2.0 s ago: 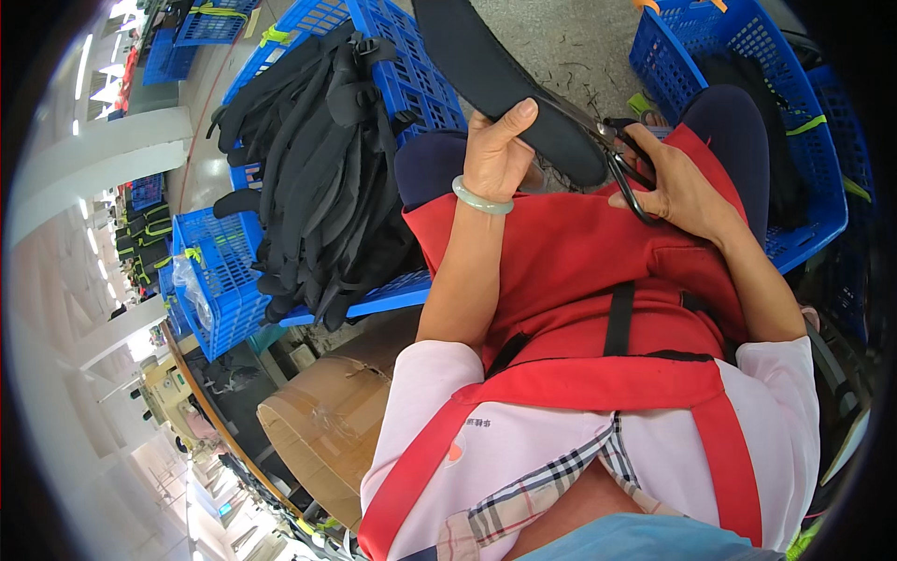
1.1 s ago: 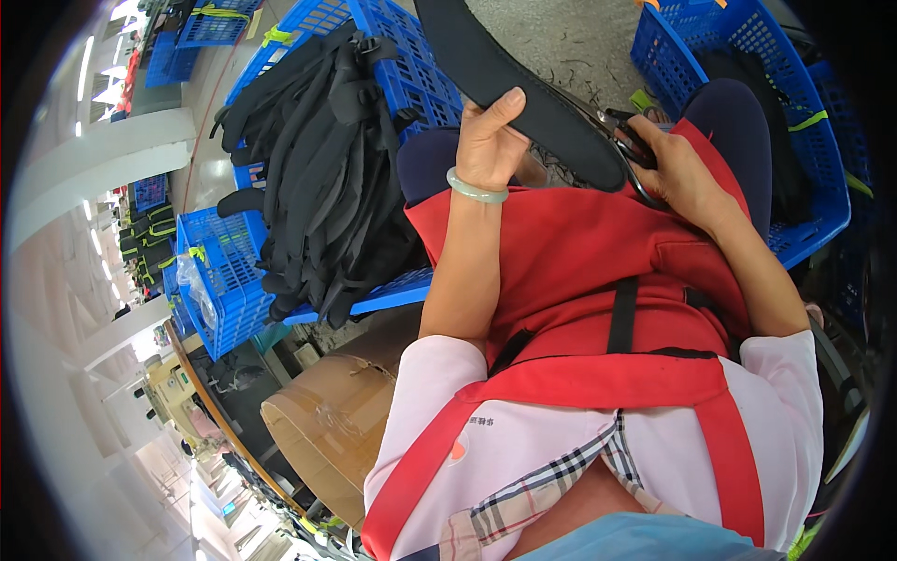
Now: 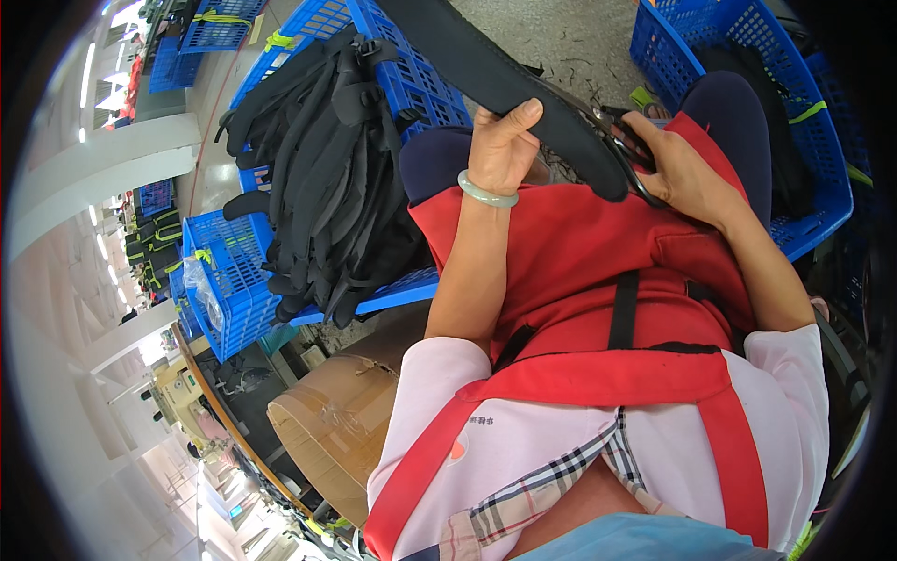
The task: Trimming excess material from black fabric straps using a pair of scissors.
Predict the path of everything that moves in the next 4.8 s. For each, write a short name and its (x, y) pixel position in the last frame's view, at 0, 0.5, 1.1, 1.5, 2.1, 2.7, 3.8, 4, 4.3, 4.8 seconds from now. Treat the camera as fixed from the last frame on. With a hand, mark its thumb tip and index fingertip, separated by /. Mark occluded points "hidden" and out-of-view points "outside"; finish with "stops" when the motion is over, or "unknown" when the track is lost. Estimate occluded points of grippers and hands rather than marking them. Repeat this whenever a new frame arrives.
black-handled scissors: (608, 133) (610, 139) (610, 135) (611, 139) (610, 140) (611, 132) (775, 163) (751, 129) (730, 14) (602, 76)
black padded fabric strap: (491, 73) (489, 76) (492, 75) (494, 77) (498, 77) (509, 76) (757, 93) hidden hidden hidden
left hand: (535, 106)/(520, 83) (538, 109)/(521, 86) (541, 109)/(526, 85) (544, 113)/(532, 89) (545, 115)/(533, 88) (553, 114)/(544, 90) (594, 133)/(602, 120) (584, 134)/(589, 120) (487, 129)/(488, 116) (349, 136)/(371, 128)
right hand: (620, 179)/(625, 136) (626, 182)/(625, 140) (621, 175)/(629, 138) (625, 177)/(630, 145) (623, 174)/(630, 149) (612, 164)/(620, 143) (767, 138)/(761, 148) (754, 119)/(748, 128) (722, 32)/(707, 30) (613, 99)/(625, 88)

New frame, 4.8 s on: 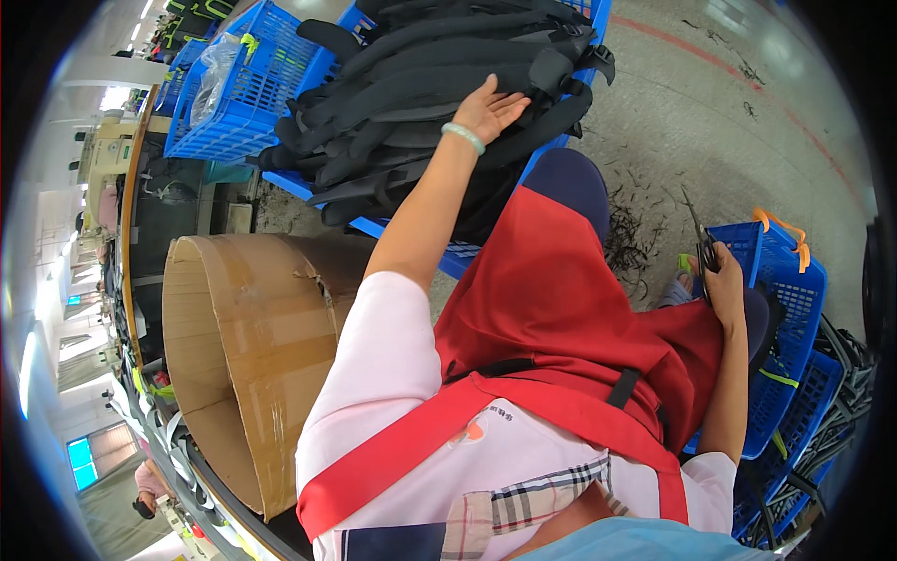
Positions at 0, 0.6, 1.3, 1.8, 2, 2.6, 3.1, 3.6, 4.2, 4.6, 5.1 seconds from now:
black-handled scissors: (702, 241) (683, 253) (727, 264) (729, 254) (726, 244) (722, 233) (697, 279) (691, 279) (691, 267) (694, 272) (689, 264)
black padded fabric strap: hidden hidden (683, 145) (697, 152) (691, 150) (663, 124) (664, 130) (667, 139) (666, 143) (669, 144) (675, 150)
left hand: (489, 78)/(508, 90) (463, 106)/(486, 103) (661, 290)/(674, 281) (702, 226)/(713, 211) (696, 222)/(706, 207) (680, 216)/(684, 198) (673, 208)/(676, 192) (674, 215)/(679, 200) (676, 227)/(683, 208) (674, 231)/(682, 218) (675, 206)/(679, 191)
right hand: (693, 261)/(707, 263) (707, 251)/(663, 268) (694, 303)/(690, 271) (706, 275)/(702, 274) (698, 267)/(700, 264) (700, 258)/(707, 246) (676, 327)/(693, 297) (671, 321)/(684, 300) (671, 304)/(690, 287) (673, 301)/(688, 288) (667, 296)/(679, 284)

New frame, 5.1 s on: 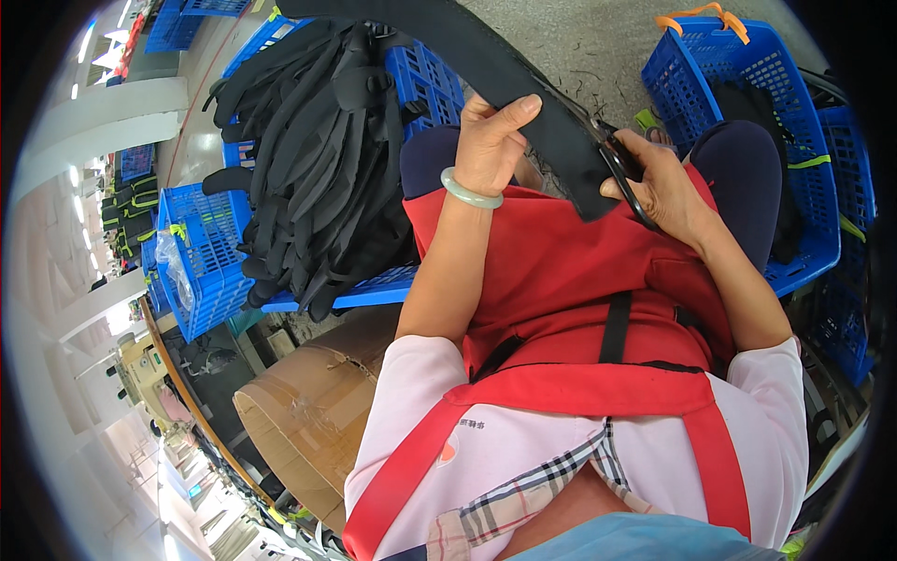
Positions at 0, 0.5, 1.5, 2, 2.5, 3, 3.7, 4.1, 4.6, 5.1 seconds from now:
black padded fabric strap: (481, 59) (474, 62) (490, 70) (498, 76) (484, 73) (481, 72) (484, 74) (497, 84) stops

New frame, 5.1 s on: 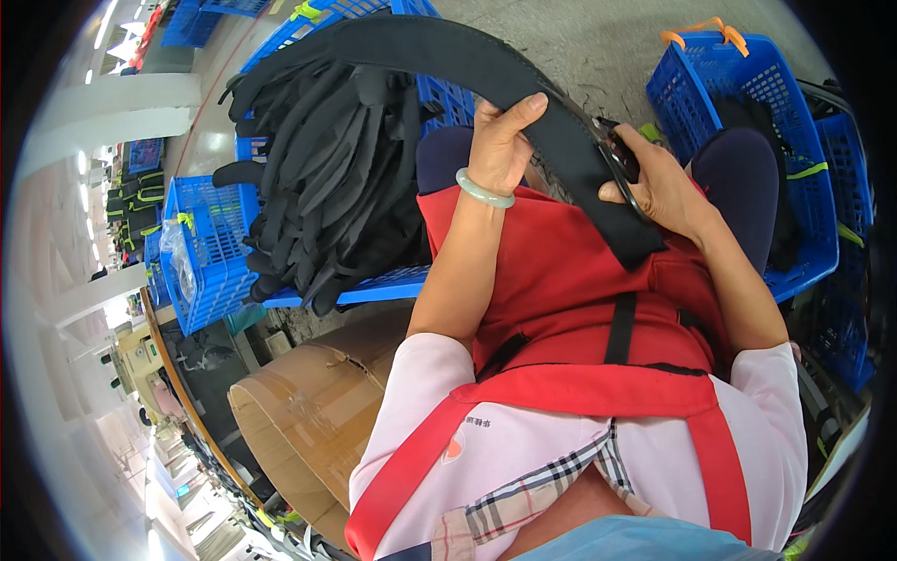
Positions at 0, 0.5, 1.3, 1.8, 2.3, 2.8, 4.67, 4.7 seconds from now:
left hand: (539, 101)/(529, 88) (533, 100)/(530, 88) (553, 110)/(546, 96) (541, 100)/(527, 85) (544, 103)/(534, 90) (535, 100)/(526, 86) stops

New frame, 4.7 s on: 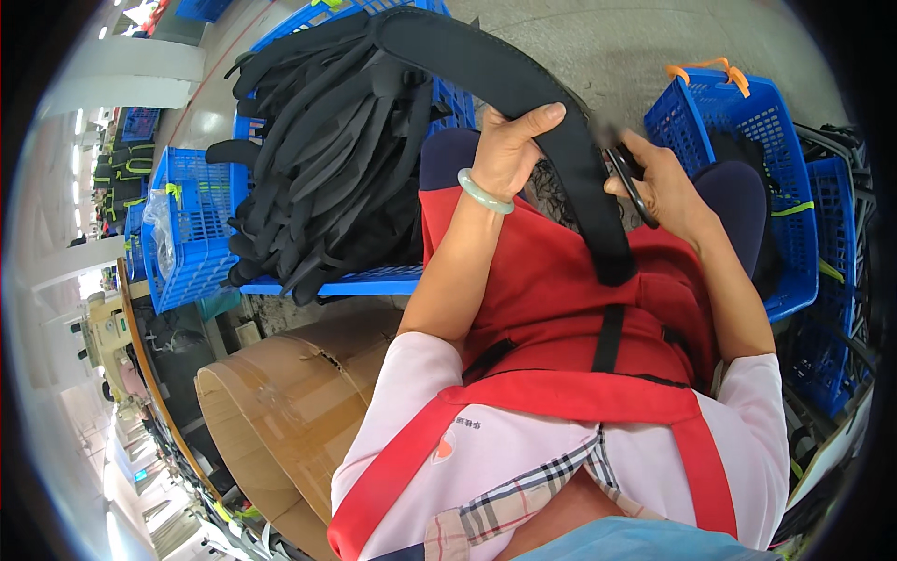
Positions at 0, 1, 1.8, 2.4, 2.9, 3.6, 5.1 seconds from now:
black-handled scissors: (608, 146) (622, 95) (655, 121) (649, 161) (668, 165) (677, 183) (706, 218)
black padded fabric strap: (540, 98) (557, 70) (590, 181) (595, 183) (599, 191) (603, 205) (626, 248)
left hand: (558, 112)/(548, 95) (573, 81)/(559, 60) (592, 134)/(597, 125) (591, 129)/(595, 121) (606, 142)/(608, 133) (618, 163)/(622, 152) (656, 228)/(663, 213)
right hand: (599, 189)/(619, 162) (613, 147)/(634, 116) (643, 162)/(655, 152) (645, 212)/(672, 179) (666, 218)/(688, 189) (673, 236)/(696, 204) (708, 272)/(733, 237)

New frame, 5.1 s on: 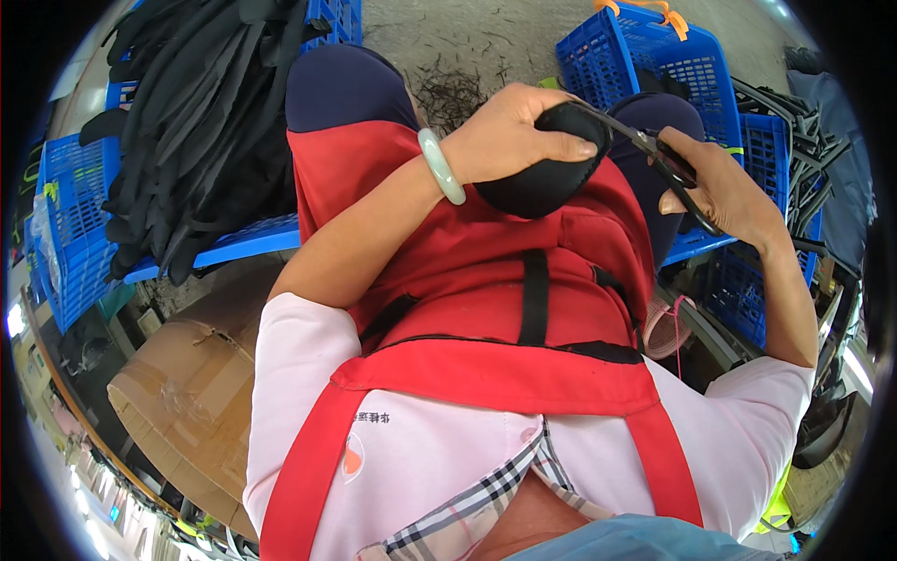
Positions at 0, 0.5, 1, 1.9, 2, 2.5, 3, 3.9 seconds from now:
black-handled scissors: (648, 144) (661, 151) (657, 148) (578, 100) (586, 85) (658, 69) (531, 88) (534, 92)
black padded fabric strap: (547, 173) (548, 191) (549, 198) (542, 181) (551, 156) outside outside outside
left hand: (585, 150)/(593, 135) (590, 174)/(602, 153) (593, 188)/(600, 165) (580, 158)/(586, 117) (563, 129)/(566, 92) (569, 70)/(575, 59) (444, 30)/(430, 8) (468, 47)/(463, 29)
right hand: (652, 205)/(676, 169) (675, 211)/(701, 170) (687, 206)/(710, 151) (580, 139)/(598, 128) (593, 115)/(609, 109) (589, 82)/(600, 90) (524, 159)/(539, 110) (525, 146)/(545, 124)

